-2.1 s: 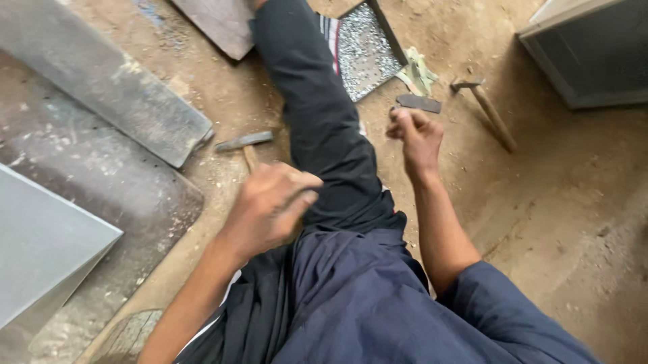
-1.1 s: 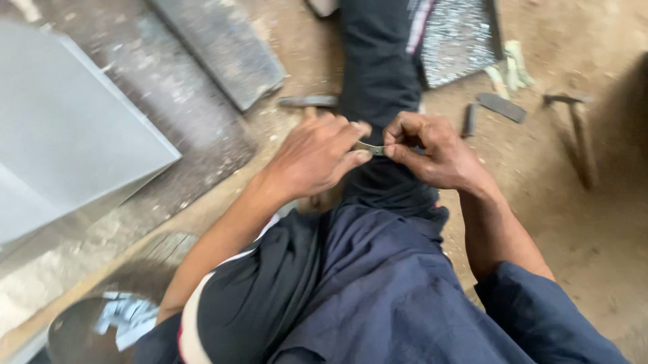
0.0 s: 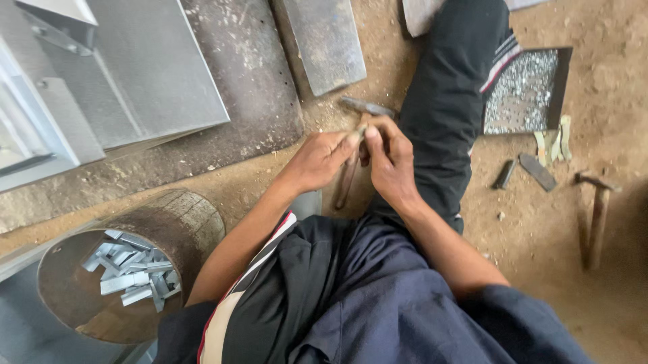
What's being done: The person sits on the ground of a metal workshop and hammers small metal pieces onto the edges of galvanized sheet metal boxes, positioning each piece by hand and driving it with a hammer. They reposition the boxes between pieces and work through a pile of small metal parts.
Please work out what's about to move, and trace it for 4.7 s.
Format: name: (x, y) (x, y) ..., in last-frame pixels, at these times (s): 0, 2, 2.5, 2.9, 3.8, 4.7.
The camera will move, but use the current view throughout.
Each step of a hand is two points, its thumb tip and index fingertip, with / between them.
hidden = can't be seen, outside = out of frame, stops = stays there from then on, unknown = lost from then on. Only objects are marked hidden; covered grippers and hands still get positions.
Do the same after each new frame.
galvanized sheet metal box: (101, 86) (207, 96) (142, 101) (135, 103) (134, 121) (137, 126)
small brass-colored latch piece: (361, 129) (286, 86) (302, 103) (298, 70) outside outside
left hand: (359, 140)/(353, 150) outside (179, 14)/outside (207, 23)/outside (234, 48)/outside (232, 49)/outside
right hand: (373, 128)/(365, 140) (307, 72)/(300, 76) (316, 99)/(311, 99) (332, 16)/(335, 13) outside outside

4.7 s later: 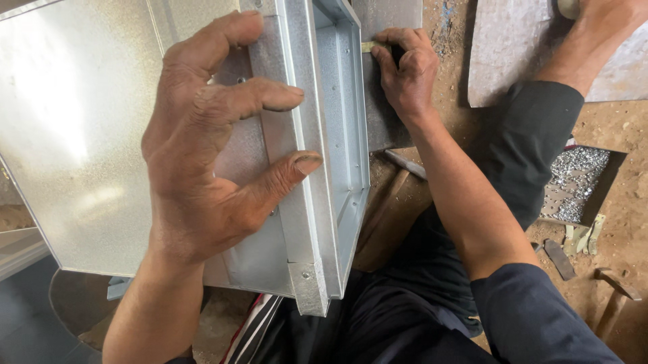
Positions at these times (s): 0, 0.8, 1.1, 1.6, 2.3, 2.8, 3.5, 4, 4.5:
galvanized sheet metal box: (182, 147) (165, 157) (156, 157) (184, 169) (184, 170) (181, 176) (178, 190) (183, 181) (178, 175)
small brass-colored latch piece: (372, 47) (388, 48) stops
wooden-handled hammer: (390, 195) (391, 195) (441, 208) (431, 112) (420, 91) (423, 96) (417, 107) (427, 111) (415, 93)
left hand: (326, 163)/(290, 102) (321, 144)/(302, 92) (324, 147)/(308, 99) (366, 140)/(364, 90) (379, 141)/(364, 79) (385, 142)/(375, 79) (372, 139)/(363, 77) (375, 142)/(369, 82) (380, 142)/(367, 88)
right hand: (378, 48)/(379, 41) (374, 193)/(391, 198) (431, 198)/(428, 207) (428, 127)/(426, 153) (406, 99)/(420, 129) (402, 105)/(411, 122) (407, 94)/(417, 114) (404, 99)/(416, 121) (403, 100)/(418, 124)

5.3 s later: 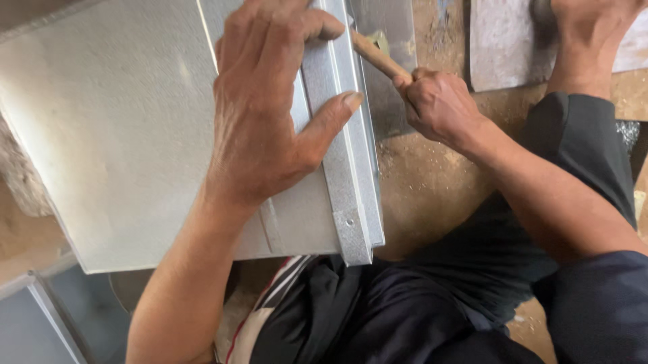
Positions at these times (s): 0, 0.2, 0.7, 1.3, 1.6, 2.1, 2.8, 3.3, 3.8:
galvanized sheet metal box: (190, 131) (191, 138) (193, 146) (189, 142) (191, 136) (192, 141) (190, 148) (209, 148) (184, 148)
wooden-handled hammer: (385, 63) (389, 64) (392, 63) (385, 57) (385, 52) (386, 54) (388, 58) (427, 144) (438, 224)
left hand: (349, 104)/(327, 52) (348, 107)/(326, 51) (345, 106)/(330, 45) (343, 106)/(330, 53) (346, 105)/(332, 49) (350, 101)/(329, 40) (349, 98)/(327, 39) (324, 106)/(308, 54) (184, 98)/(130, 59)
right hand: (396, 86)/(413, 104) (402, 91)/(425, 110) (407, 85)/(420, 99) (400, 84)/(420, 108) (400, 81)/(417, 98) (399, 75)/(417, 93) (404, 77)/(420, 92) (437, 171)/(441, 197) (403, 206)/(418, 184)

